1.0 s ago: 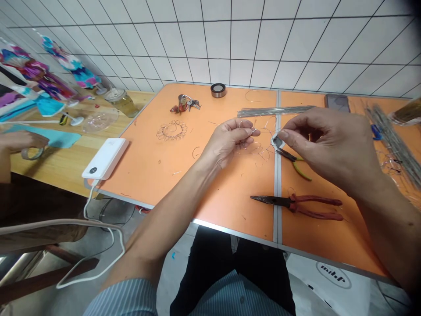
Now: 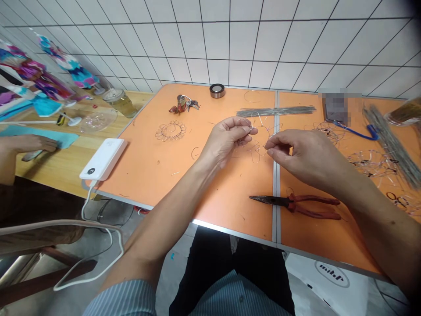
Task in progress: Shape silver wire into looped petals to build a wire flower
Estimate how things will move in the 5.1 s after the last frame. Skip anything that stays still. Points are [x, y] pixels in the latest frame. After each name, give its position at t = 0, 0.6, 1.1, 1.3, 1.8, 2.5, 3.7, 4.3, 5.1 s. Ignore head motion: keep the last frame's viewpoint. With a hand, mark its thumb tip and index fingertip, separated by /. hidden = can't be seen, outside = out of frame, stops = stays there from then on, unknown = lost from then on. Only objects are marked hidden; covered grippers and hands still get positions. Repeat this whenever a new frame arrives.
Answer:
silver wire flower with looped petals: [255, 140] [253, 143] [256, 143] [256, 143] [256, 141] [256, 148] [259, 164] [259, 162] [259, 160]
left hand: [254, 127]/[248, 126] [252, 124]/[244, 124] [254, 123]/[246, 126] [255, 122]/[246, 128] [255, 126]/[246, 132] [256, 126]/[247, 136] [269, 145]/[258, 148] [267, 127]/[259, 143] [258, 146]/[261, 145]
right hand: [273, 151]/[267, 155] [271, 155]/[265, 155] [270, 152]/[268, 153] [274, 149]/[268, 149] [275, 148]/[270, 150] [284, 131]/[274, 132] [292, 127]/[276, 130] [297, 121]/[282, 128] [307, 116]/[286, 126]

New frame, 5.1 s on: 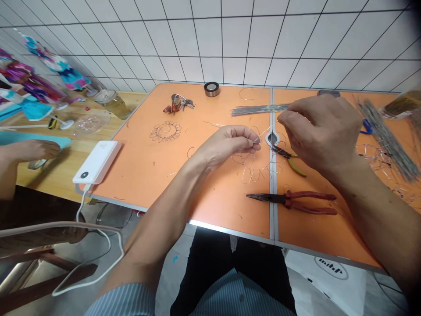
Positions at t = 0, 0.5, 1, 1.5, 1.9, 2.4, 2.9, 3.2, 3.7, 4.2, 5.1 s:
silver wire flower with looped petals: [255, 158] [255, 163] [255, 164] [255, 164] [255, 164] [254, 161] [255, 158] [255, 157] [256, 159] [255, 160] [252, 138]
left hand: [254, 144]/[256, 142] [257, 145]/[256, 146] [258, 147]/[258, 146] [256, 146]/[257, 146] [256, 145]/[257, 146] [257, 146]/[257, 145] [260, 142]/[258, 144] [260, 143]/[259, 144] [259, 144]/[258, 148] [258, 143]/[257, 148] [249, 116]/[243, 125]
right hand: [301, 112]/[281, 122] [298, 113]/[276, 123] [290, 114]/[279, 118] [290, 114]/[279, 111] [272, 122]/[274, 115] [259, 130]/[267, 136] [266, 122]/[271, 129] [267, 124]/[268, 132] [267, 124]/[270, 126] [272, 120]/[262, 124] [273, 138]/[264, 141]

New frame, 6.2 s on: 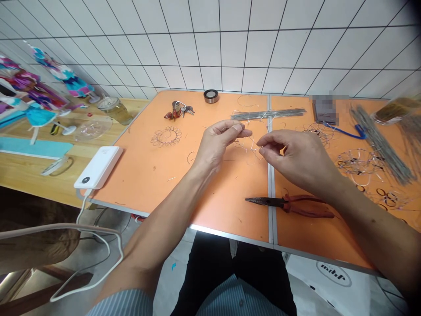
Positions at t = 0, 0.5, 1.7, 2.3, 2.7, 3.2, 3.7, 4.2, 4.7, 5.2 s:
silver wire flower with looped petals: [249, 139] [249, 140] [246, 145] [246, 146] [246, 146] [246, 145] [245, 145] [246, 145] [246, 145] [245, 151]
left hand: [247, 121]/[243, 128] [244, 114]/[243, 128] [245, 116]/[242, 131] [247, 116]/[240, 131] [247, 113]/[239, 132] [246, 121]/[238, 132] [246, 117]/[237, 133] [247, 117]/[237, 133] [248, 118]/[237, 134] [249, 124]/[239, 139]
right hand: [267, 148]/[258, 151] [268, 147]/[259, 149] [265, 151]/[256, 151] [265, 151]/[257, 152] [265, 151]/[257, 152] [265, 151]/[257, 153] [266, 153]/[262, 159] [264, 156]/[262, 161] [264, 155]/[262, 161] [260, 154]/[261, 164]

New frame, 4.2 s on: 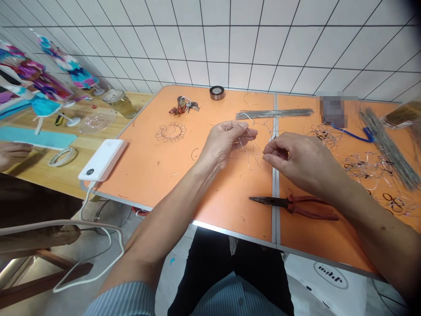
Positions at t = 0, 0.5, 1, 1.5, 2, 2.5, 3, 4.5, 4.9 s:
silver wire flower with looped petals: [253, 143] [253, 144] [252, 149] [255, 139] [255, 127] [255, 126] [262, 123] [263, 134] [263, 134]
left hand: [256, 115]/[244, 131] [257, 116]/[244, 132] [258, 123]/[245, 137] [251, 109]/[239, 127] [250, 109]/[242, 123] [255, 113]/[247, 126] [258, 114]/[248, 124] [265, 119]/[253, 131] [265, 119]/[253, 131]
right hand: [270, 155]/[268, 160] [271, 154]/[268, 160] [267, 153]/[268, 164] [286, 137]/[277, 142] [272, 144]/[266, 142] [276, 139]/[269, 143] [275, 123]/[288, 118] [280, 136]/[280, 143] [278, 132]/[279, 144]

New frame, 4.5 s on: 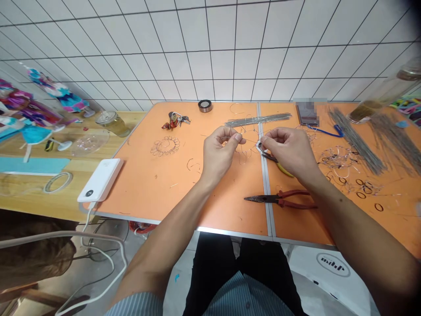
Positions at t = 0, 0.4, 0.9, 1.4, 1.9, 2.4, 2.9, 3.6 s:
silver wire flower with looped petals: [247, 140] [247, 141] [246, 140] [243, 146] [237, 146] [236, 147] [236, 149] [237, 159]
left hand: [246, 129]/[238, 139] [246, 129]/[238, 140] [240, 126]/[233, 136] [238, 130]/[231, 141] [238, 129]/[233, 139] [239, 130]/[234, 139] [235, 130]/[229, 140] [240, 137]/[233, 144]
right hand: [262, 140]/[263, 147] [260, 137]/[262, 147] [264, 134]/[267, 141] [261, 146]/[257, 151] [254, 154]/[252, 161] [254, 156]/[250, 161] [252, 159]/[251, 162] [247, 161]/[252, 162]

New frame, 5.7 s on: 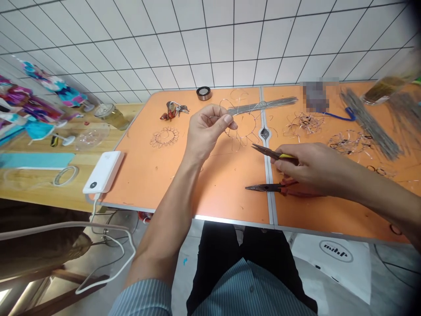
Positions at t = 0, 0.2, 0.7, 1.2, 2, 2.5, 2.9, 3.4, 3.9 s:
silver wire flower with looped petals: [239, 121] [241, 122] [241, 123] [241, 123] [241, 124] [237, 142] [242, 147] [252, 148] [248, 150]
yellow-handled pliers: [280, 156] [278, 155] [276, 155] [275, 154] [273, 155] [259, 152] [265, 151] [282, 145] [258, 145]
left hand: [239, 110]/[226, 119] [241, 113]/[228, 121] [241, 116]/[230, 124] [242, 117]/[230, 124] [241, 115]/[230, 123] [230, 124]/[225, 128] [220, 141]/[227, 137] [238, 139]/[245, 138] [237, 143]/[239, 145]
right hand: [274, 162]/[286, 171] [273, 159]/[287, 168] [271, 155]/[285, 167] [272, 154]/[285, 166] [267, 157]/[280, 167] [254, 156]/[270, 166] [257, 154]/[270, 164] [276, 150]/[284, 157] [258, 153]/[257, 153]

